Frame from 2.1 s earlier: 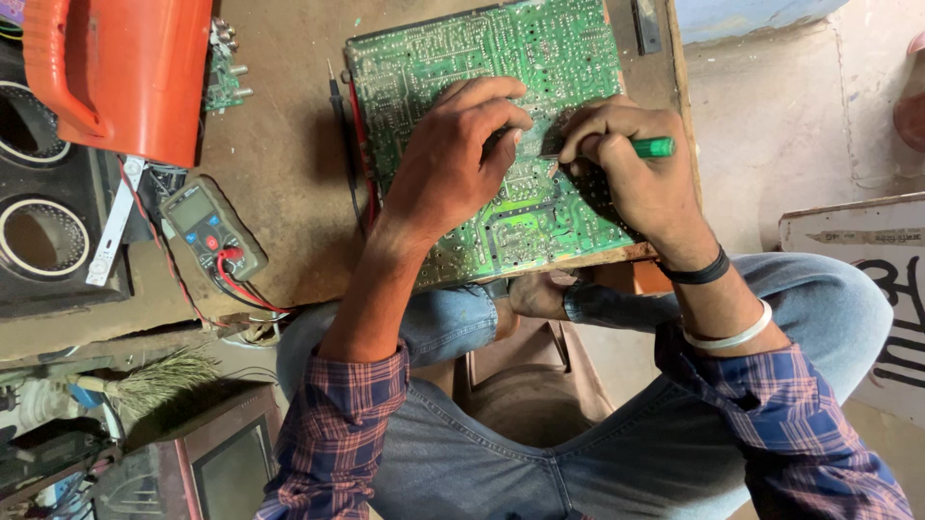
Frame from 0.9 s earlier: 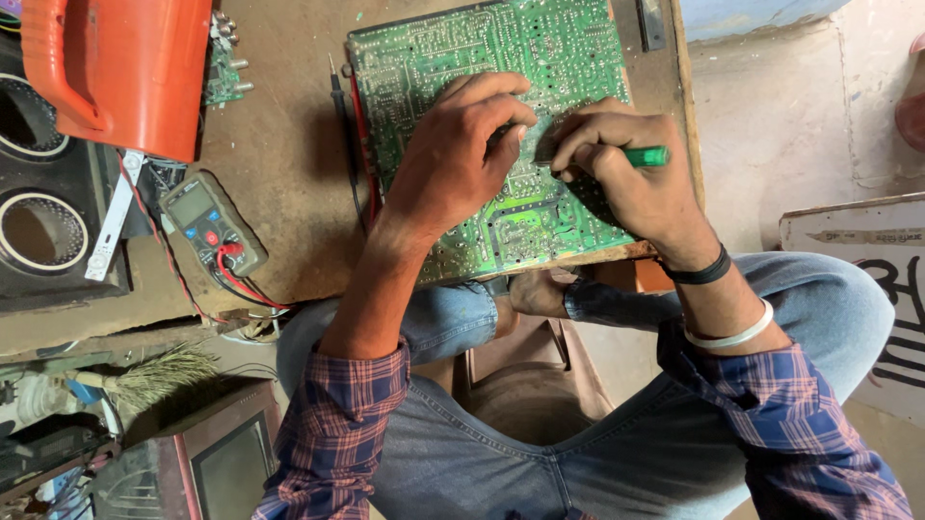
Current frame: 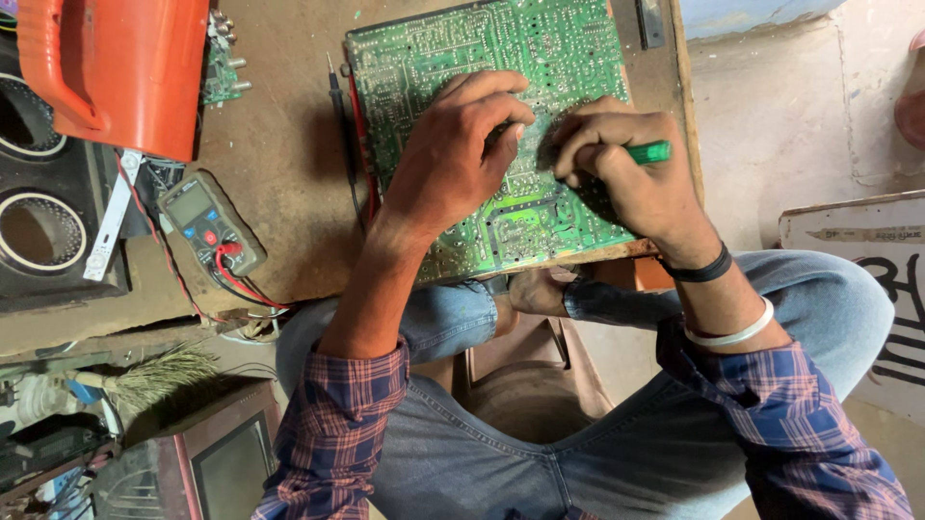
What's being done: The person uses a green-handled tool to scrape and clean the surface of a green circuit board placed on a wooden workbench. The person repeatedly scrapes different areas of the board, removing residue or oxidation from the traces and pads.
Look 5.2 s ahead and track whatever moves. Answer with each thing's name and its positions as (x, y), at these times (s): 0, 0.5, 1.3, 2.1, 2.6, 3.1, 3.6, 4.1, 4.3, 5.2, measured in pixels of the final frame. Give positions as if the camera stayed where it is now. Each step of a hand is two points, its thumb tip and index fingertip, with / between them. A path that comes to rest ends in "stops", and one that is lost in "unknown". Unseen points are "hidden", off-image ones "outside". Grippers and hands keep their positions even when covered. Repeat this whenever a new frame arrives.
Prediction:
right hand: (598, 153)/(564, 170) (587, 151)/(556, 164) (611, 151)/(579, 171) (618, 144)/(585, 164) (616, 146)/(589, 169) (613, 147)/(583, 171) (613, 150)/(579, 170) (620, 148)/(588, 166) stops

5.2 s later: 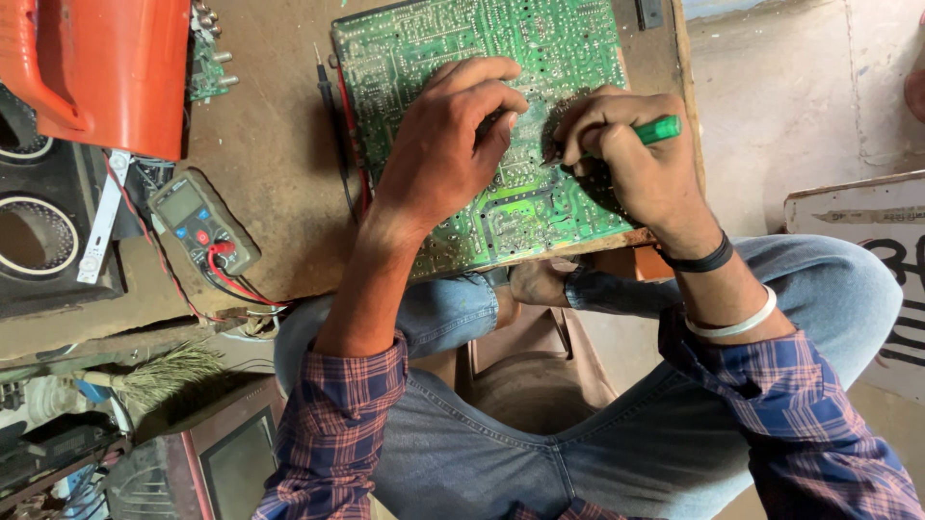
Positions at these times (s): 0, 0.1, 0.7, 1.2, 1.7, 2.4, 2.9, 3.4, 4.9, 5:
green-handled screwdriver: (614, 144) (618, 147) (616, 146) (616, 142) (555, 162) (446, 245) (540, 215) (553, 198) (589, 151) (585, 149)
left hand: (513, 117)/(514, 106) (512, 115)/(515, 107) (514, 116)/(517, 107) (514, 117)/(516, 105) (459, 144)/(460, 130) (370, 240)/(373, 227) (450, 198)/(454, 185) (464, 174)/(467, 164) (487, 119)/(489, 113) (486, 121)/(488, 115)
right hand: (610, 132)/(580, 157) (611, 136)/(581, 158) (612, 137)/(580, 158) (608, 129)/(582, 156) (543, 151)/(525, 174) (437, 248)/(427, 258) (527, 205)/(517, 226) (548, 187)/(528, 205) (581, 137)/(551, 161) (582, 136)/(551, 155)

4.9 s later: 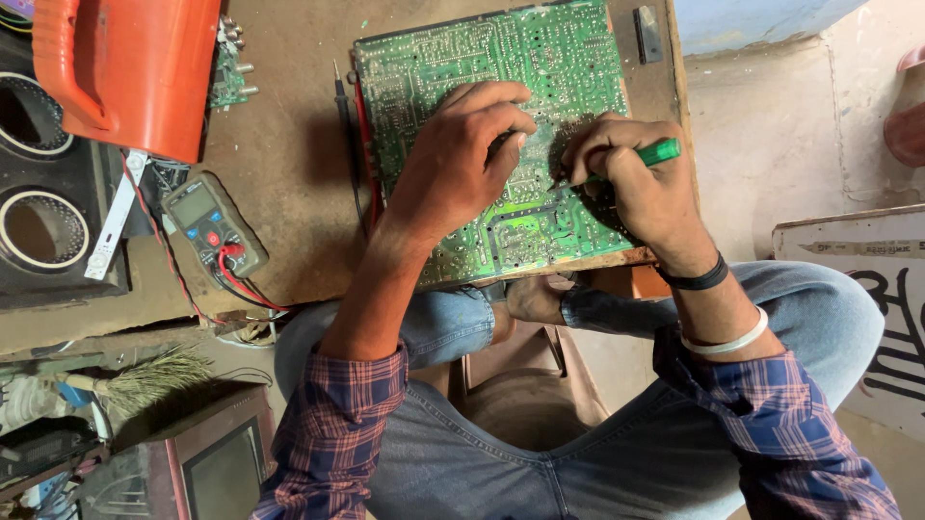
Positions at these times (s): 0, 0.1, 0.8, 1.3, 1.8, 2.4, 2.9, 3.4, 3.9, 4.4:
green-handled screwdriver: (617, 168) (614, 166) (616, 168) (626, 155) (624, 158) (627, 158) (624, 158) (595, 145) (610, 157) (587, 212)
left hand: (523, 135)/(525, 129) (522, 136)/(525, 131) (525, 135)/(527, 129) (524, 135)/(526, 125) (525, 134)/(528, 127) (524, 136)/(526, 126) (525, 133)/(525, 126) (533, 144)/(533, 129) (522, 134)/(546, 111) (530, 132)/(542, 116)
right hand: (611, 155)/(581, 175) (611, 154)/(581, 170) (613, 153)/(583, 173) (634, 136)/(599, 154) (626, 140)/(590, 157) (627, 138)/(596, 152) (624, 137)/(592, 151) (568, 145)/(578, 131) (613, 157)/(590, 158) (583, 222)/(562, 221)

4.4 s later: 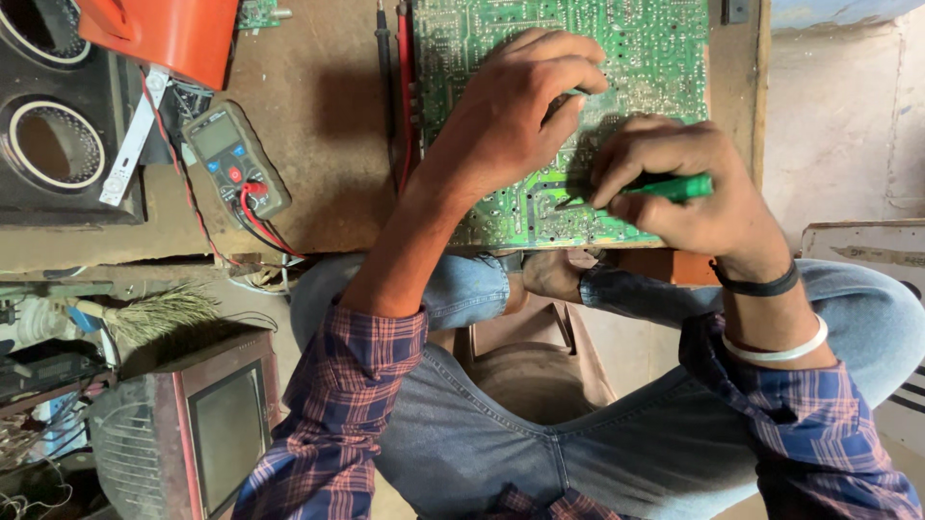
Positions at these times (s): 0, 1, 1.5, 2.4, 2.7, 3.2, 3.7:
green-handled screwdriver: (634, 195) (610, 208) (620, 199) (619, 208) (619, 215) (620, 209) (615, 208)
left hand: (576, 102)/(592, 84) (562, 95)/(568, 75) stops
right hand: (628, 206)/(605, 202) (606, 226)/(579, 206) (608, 209)/(583, 195) (615, 225)/(593, 216) (611, 228)/(591, 222) (614, 223)/(589, 215) (605, 220)/(587, 215)

